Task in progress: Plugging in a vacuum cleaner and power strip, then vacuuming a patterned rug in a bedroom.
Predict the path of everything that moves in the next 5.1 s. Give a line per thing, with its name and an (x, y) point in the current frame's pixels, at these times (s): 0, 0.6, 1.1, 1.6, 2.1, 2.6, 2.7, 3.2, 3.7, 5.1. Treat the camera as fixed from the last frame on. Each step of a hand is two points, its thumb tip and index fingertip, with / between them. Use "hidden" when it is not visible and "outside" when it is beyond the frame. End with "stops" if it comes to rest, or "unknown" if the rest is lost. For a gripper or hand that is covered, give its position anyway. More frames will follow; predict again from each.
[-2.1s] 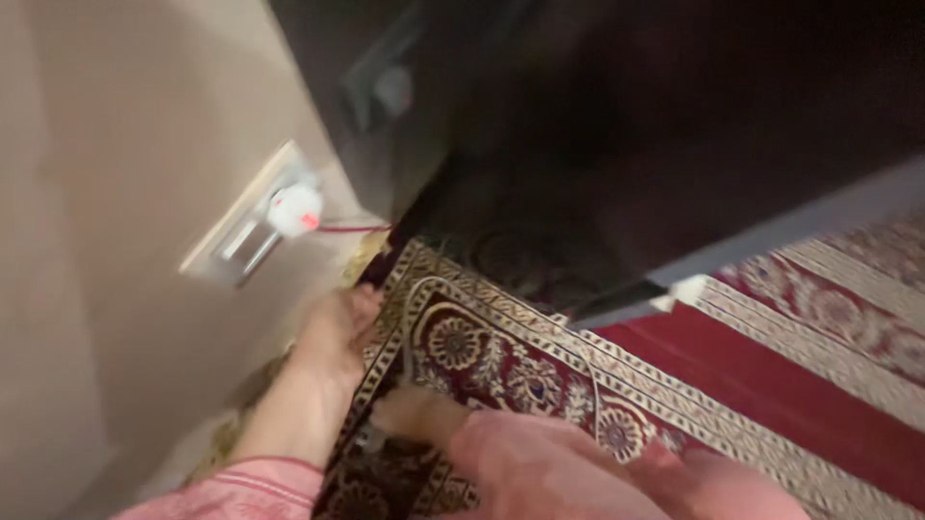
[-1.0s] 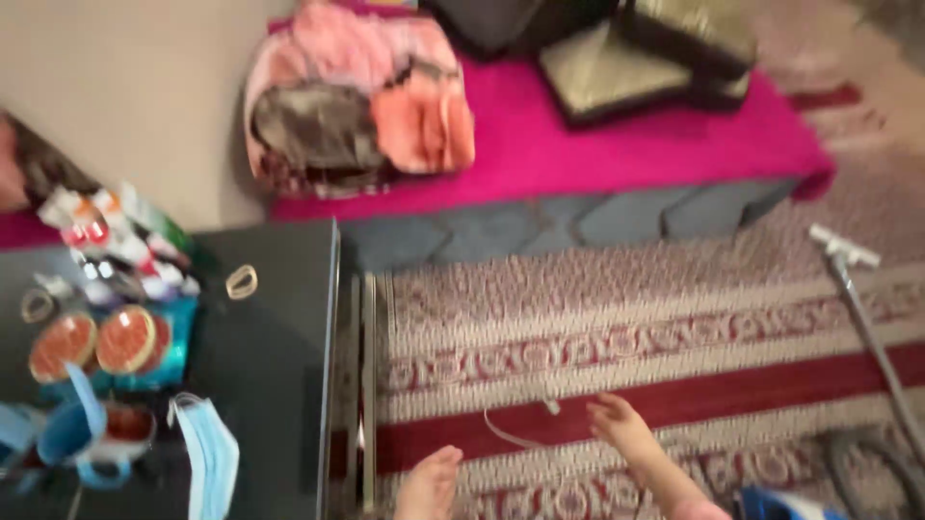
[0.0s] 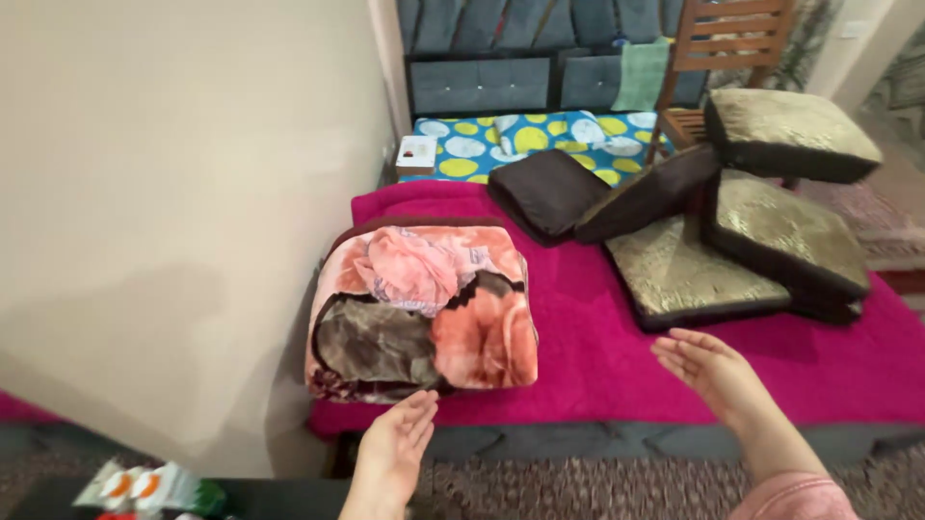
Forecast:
left hand: (412, 414)/(422, 398) (416, 311)/(415, 306) (372, 261)/(377, 261) (364, 287)/(359, 283) (417, 216)/(399, 212) (456, 240)/(447, 228) (460, 247)/(450, 233) (459, 247)/(452, 234) (451, 230)/(445, 223) (318, 382)/(322, 385)
right hand: (688, 345)/(671, 335) (575, 183)/(564, 185) (533, 149)/(525, 153) (489, 128)/(483, 134) (458, 166)/(456, 171) (456, 171)/(454, 174) (452, 166)/(452, 174) (435, 168)/(437, 178) (434, 155)/(430, 158) (456, 199)/(468, 199)

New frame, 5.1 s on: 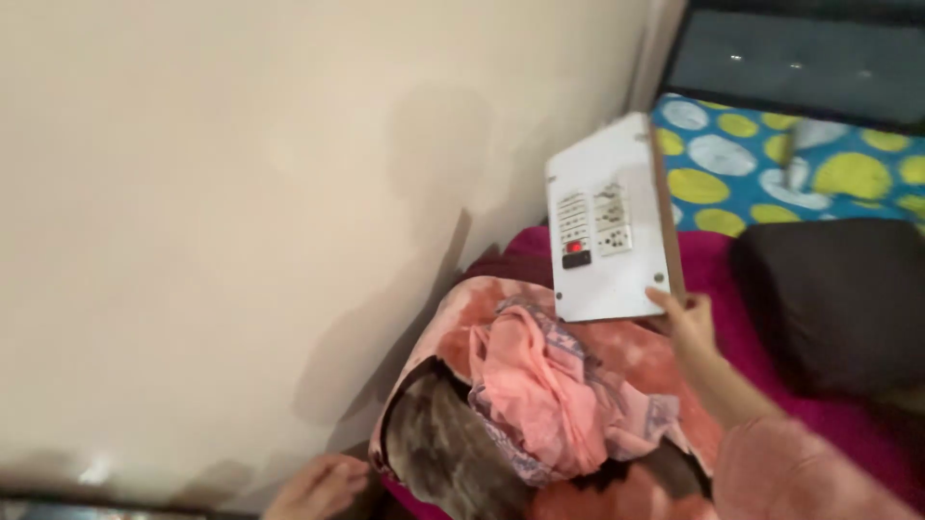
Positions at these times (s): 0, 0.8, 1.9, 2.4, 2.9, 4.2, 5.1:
white box-shaped power strip: (610, 221) (803, 483) (684, 310) (589, 259) (564, 245) (596, 269) (652, 290)
left hand: (345, 469)/(354, 466) (702, 437)/(653, 389) (565, 243)/(566, 245) (504, 232)/(506, 232) (499, 241)/(493, 244) (490, 234)/(494, 235) (494, 263)/(490, 260)
right hand: (647, 292)/(669, 291) (656, 455)/(645, 442) (712, 393)/(724, 384) (641, 322)/(638, 316) (615, 283)/(612, 283) (651, 329)/(651, 325) (688, 345)/(677, 336)

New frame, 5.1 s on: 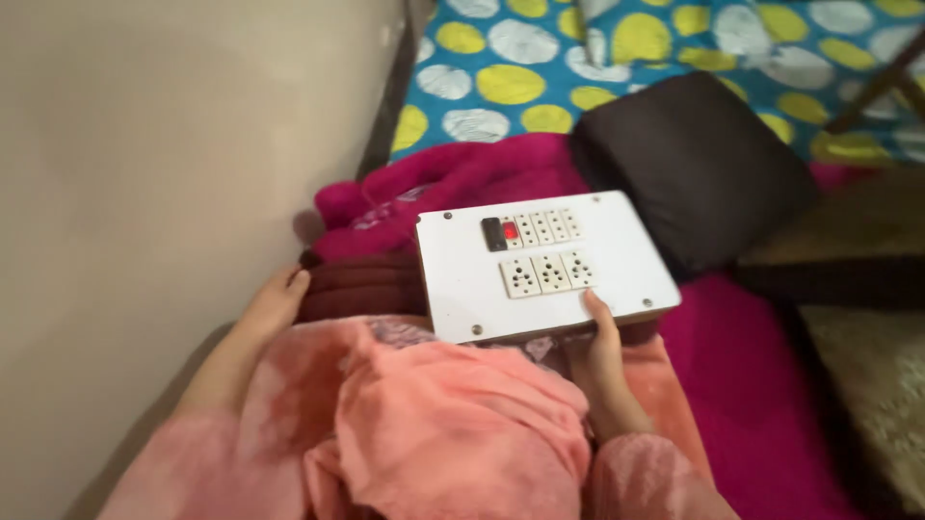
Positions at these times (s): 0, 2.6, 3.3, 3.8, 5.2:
white box-shaped power strip: (546, 266) hidden (648, 412) (663, 423) (635, 414)
grey vacuum plug with cord: hidden outside (767, 483) (722, 463) (682, 454)
left hand: (304, 272)/(299, 266) (568, 437)/(559, 407) (579, 424)/(549, 378) (589, 432)/(549, 369) (575, 431)/(535, 369)
right hand: (592, 298)/(570, 285) outside (744, 488)/(754, 469) (708, 469)/(721, 456) (674, 453)/(744, 454)

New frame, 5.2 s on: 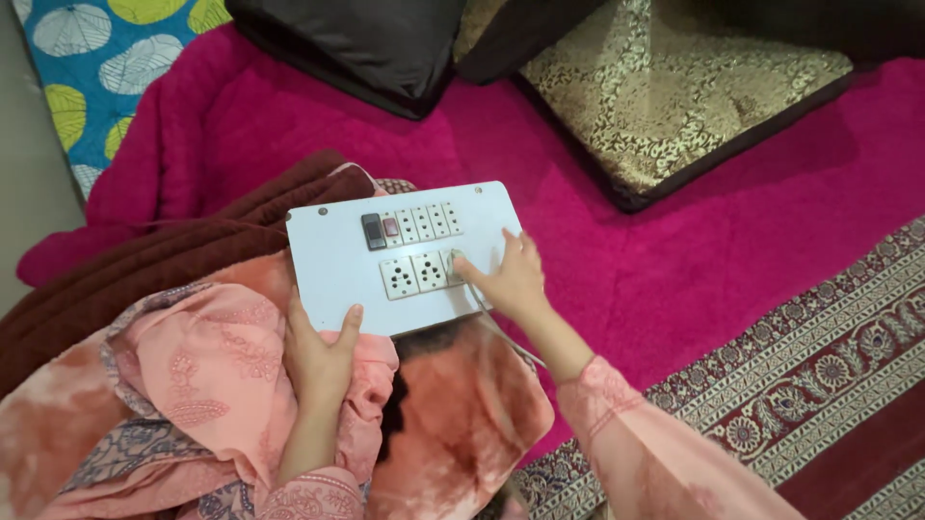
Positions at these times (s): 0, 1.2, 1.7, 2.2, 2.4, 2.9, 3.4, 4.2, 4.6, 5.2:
white box-shaped power strip: (408, 260) (412, 252) (418, 253) (416, 257) (418, 255) (406, 239) hidden hidden hidden hidden
left hand: (357, 310)/(294, 285) (356, 292)/(293, 268) (342, 293)/(291, 271) (345, 300)/(301, 283) (344, 297)/(304, 281) (380, 298)/(350, 275) (726, 397)/(732, 384) outside outside outside
right hand: (458, 267)/(517, 228) (453, 252)/(460, 233) (362, 252)/(370, 219) (368, 259)/(378, 220) (369, 265)/(384, 225) (625, 337)/(642, 304) outside outside outside outside

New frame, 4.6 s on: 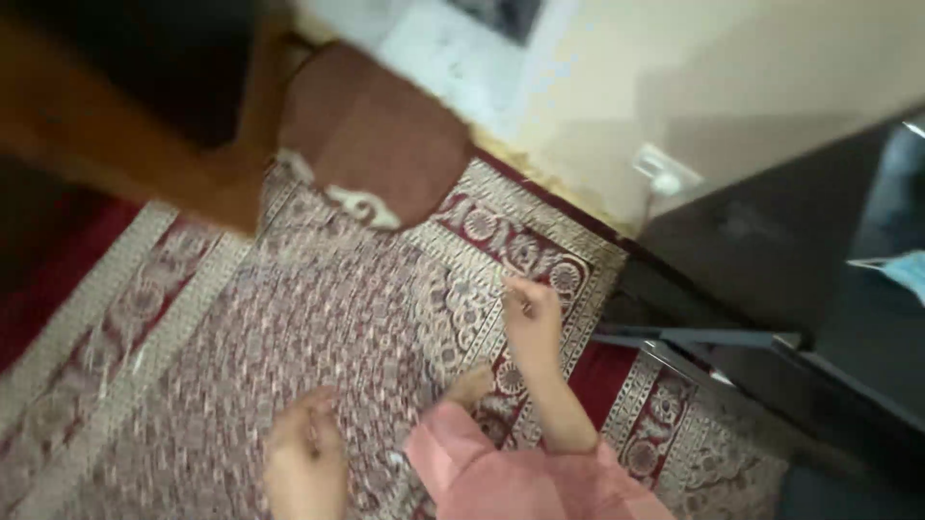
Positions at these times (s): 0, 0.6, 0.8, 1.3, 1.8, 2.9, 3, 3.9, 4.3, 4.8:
round white plug with indicator light: (666, 183) (666, 183) (666, 183) (666, 183) (683, 203) (677, 199) stops
left hand: (322, 406)/(321, 393) (542, 231)/(541, 232) (558, 200)/(554, 205) (574, 211)/(563, 218) (648, 203)/(649, 201) (633, 190)/(634, 190) stops
right hand: (508, 291)/(508, 279) (673, 242)/(676, 236) (666, 241)/(674, 238) (656, 200)/(685, 217) (669, 200)/(690, 212) (661, 198)/(686, 209) stops

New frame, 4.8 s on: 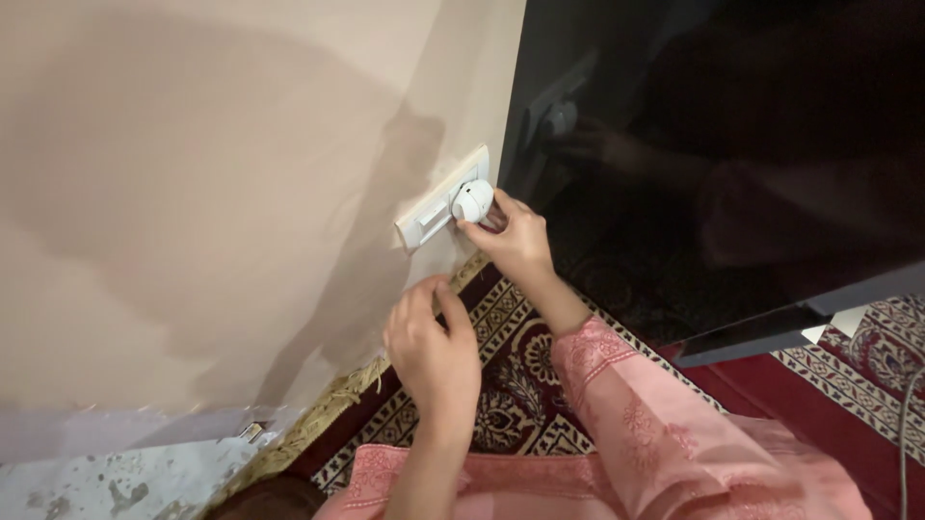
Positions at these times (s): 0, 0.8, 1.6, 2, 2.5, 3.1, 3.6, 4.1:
round white plug with indicator light: (473, 202) (473, 201) (471, 199) (474, 202) (491, 203) (505, 201) (492, 202) (484, 198)
left hand: (443, 289)/(443, 282) (442, 288)/(443, 282) (425, 286)/(425, 282) (428, 284)/(429, 279) stops
right hand: (460, 223)/(486, 189) (460, 222)/(487, 187) (457, 221)/(488, 186) (461, 223)/(489, 190) (478, 223)/(508, 192) (492, 228)/(525, 187) (482, 230)/(511, 188) (473, 227)/(502, 184)

